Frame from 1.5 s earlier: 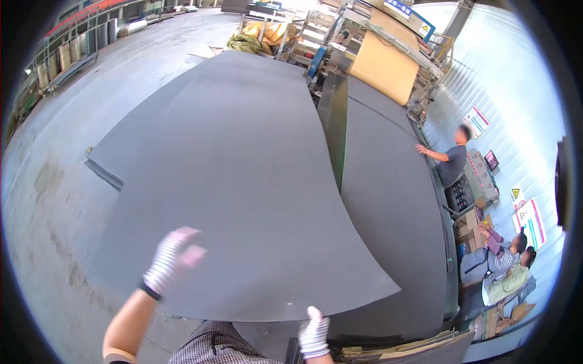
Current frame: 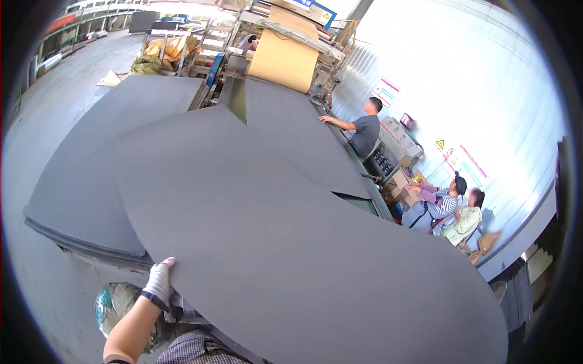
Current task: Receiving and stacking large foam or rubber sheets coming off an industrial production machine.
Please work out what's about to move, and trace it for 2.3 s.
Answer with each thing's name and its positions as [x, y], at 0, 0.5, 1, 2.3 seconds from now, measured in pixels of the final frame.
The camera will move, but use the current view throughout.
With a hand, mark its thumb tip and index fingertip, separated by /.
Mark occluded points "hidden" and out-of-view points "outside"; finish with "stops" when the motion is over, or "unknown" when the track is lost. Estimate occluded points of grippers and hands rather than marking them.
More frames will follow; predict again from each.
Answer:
gray foam sheet: [301, 250] [311, 251] [339, 221] [406, 217]
gray foam sheet: [91, 159] [91, 159] [91, 159] [220, 106]
left hand: [172, 258]/[176, 257] [256, 318]/[250, 318] [281, 285]/[275, 294] [235, 206]/[234, 206]

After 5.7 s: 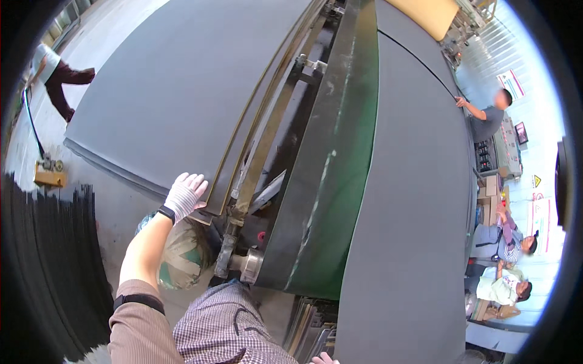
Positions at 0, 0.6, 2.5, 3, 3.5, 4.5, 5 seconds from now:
gray foam sheet: [414, 196] [512, 303] [512, 303] [512, 303] [512, 303] hidden hidden
gray foam sheet: [182, 91] [186, 92] [388, 339] [405, 285] [419, 238] [436, 77] [436, 77]
gray foam sheet: hidden hidden [203, 127] [203, 127] [203, 127] [168, 106] [245, 167]
left hand: [201, 203]/[202, 181] [267, 229]/[255, 217] [260, 280]/[262, 272] [334, 319]/[327, 310] [367, 274]/[354, 271] [175, 181]/[165, 179] [191, 256]/[171, 229]
right hand: [342, 363]/[325, 356] [253, 297]/[269, 260] unknown

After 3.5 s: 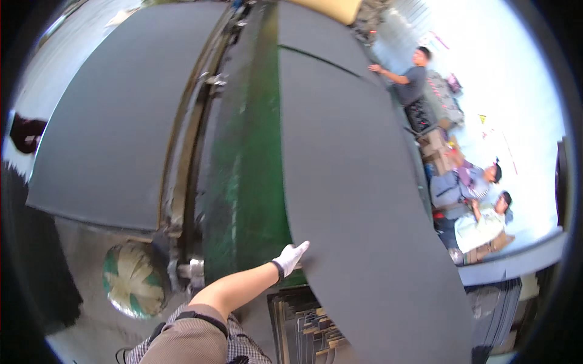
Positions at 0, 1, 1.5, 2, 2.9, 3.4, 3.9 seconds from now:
gray foam sheet: [364, 196] [349, 56] stops
gray foam sheet: [123, 118] [101, 104] [162, 152] [211, 133] [359, 304] [373, 277] [372, 210]
left hand: [317, 247]/[307, 251] [108, 166]/[102, 168] [119, 228]/[104, 205] [187, 254]/[199, 260] [184, 249]/[192, 246] [310, 318]/[304, 311] [297, 248]/[294, 249]

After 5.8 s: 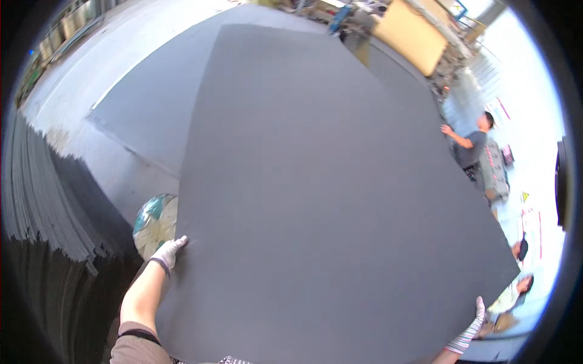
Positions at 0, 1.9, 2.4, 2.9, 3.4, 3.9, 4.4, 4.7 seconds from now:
round tape-wrapped stool: [156, 223] [156, 223] [171, 240] [177, 243] [198, 296] [198, 301] [194, 299] [194, 299]
gray foam sheet: [314, 200] [397, 222] [369, 198] [471, 127] stops
gray foam sheet: [155, 105] [155, 105] [155, 105] [155, 105] [155, 105] [205, 128] [204, 114] [220, 115]
left hand: [186, 235]/[187, 239] [255, 269]/[261, 278] [182, 277]/[183, 273] [193, 280]/[190, 275] [224, 337]/[224, 333] [229, 341]/[225, 337] [197, 349]/[196, 348] [139, 280]/[132, 279]
right hand: [483, 300]/[474, 295] outside [400, 323]/[388, 311] [312, 286]/[301, 281] [241, 211]/[239, 213] [224, 174]/[228, 181] [254, 161]/[258, 167] [308, 176]/[313, 183]

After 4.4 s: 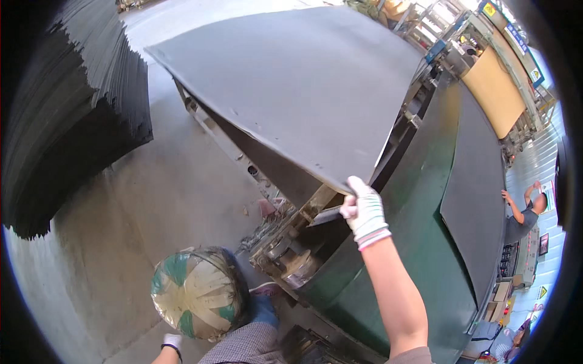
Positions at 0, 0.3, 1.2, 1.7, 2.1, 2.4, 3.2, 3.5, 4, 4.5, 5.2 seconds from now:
gray foam sheet: [301, 91] [326, 101] [437, 285] [468, 348] [498, 313] [508, 290] [499, 142] stops
gray foam sheet: hidden hidden [326, 70] [326, 70] [326, 70] [326, 70] [340, 86] [353, 107] [340, 106] [453, 211] outside
left hand: [178, 341]/[177, 339] [142, 256]/[136, 250] [215, 293]/[221, 289] outside [456, 338]/[455, 332] [456, 316]/[452, 312] [297, 152]/[300, 160] [431, 265]/[428, 263] [248, 244]/[249, 237] [235, 232]/[237, 235] outside
right hand: [352, 174]/[354, 182] [413, 216]/[416, 227] outside unknown

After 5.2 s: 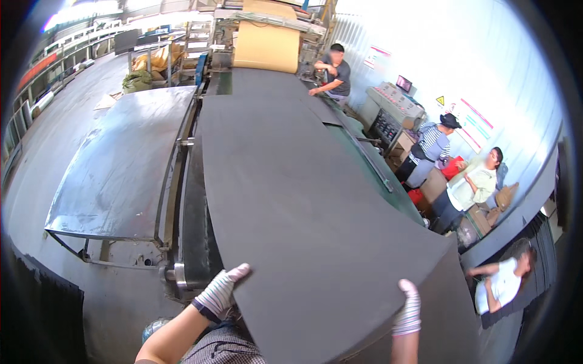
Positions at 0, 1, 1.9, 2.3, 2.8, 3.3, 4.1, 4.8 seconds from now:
gray foam sheet: [305, 214] [338, 213] [334, 113] stops
gray foam sheet: [446, 323] [446, 323] [435, 359] [463, 361] [421, 307] [407, 302] [394, 272] [395, 267]
left hand: [247, 265]/[252, 270] [281, 244]/[286, 252] [324, 360]/[325, 357] [374, 334]/[371, 337] [248, 207]/[257, 211] [299, 296]/[303, 299] [310, 318]/[315, 325] [322, 318]/[325, 328]
right hand: [406, 282]/[399, 278] [411, 297]/[406, 295] outside unknown

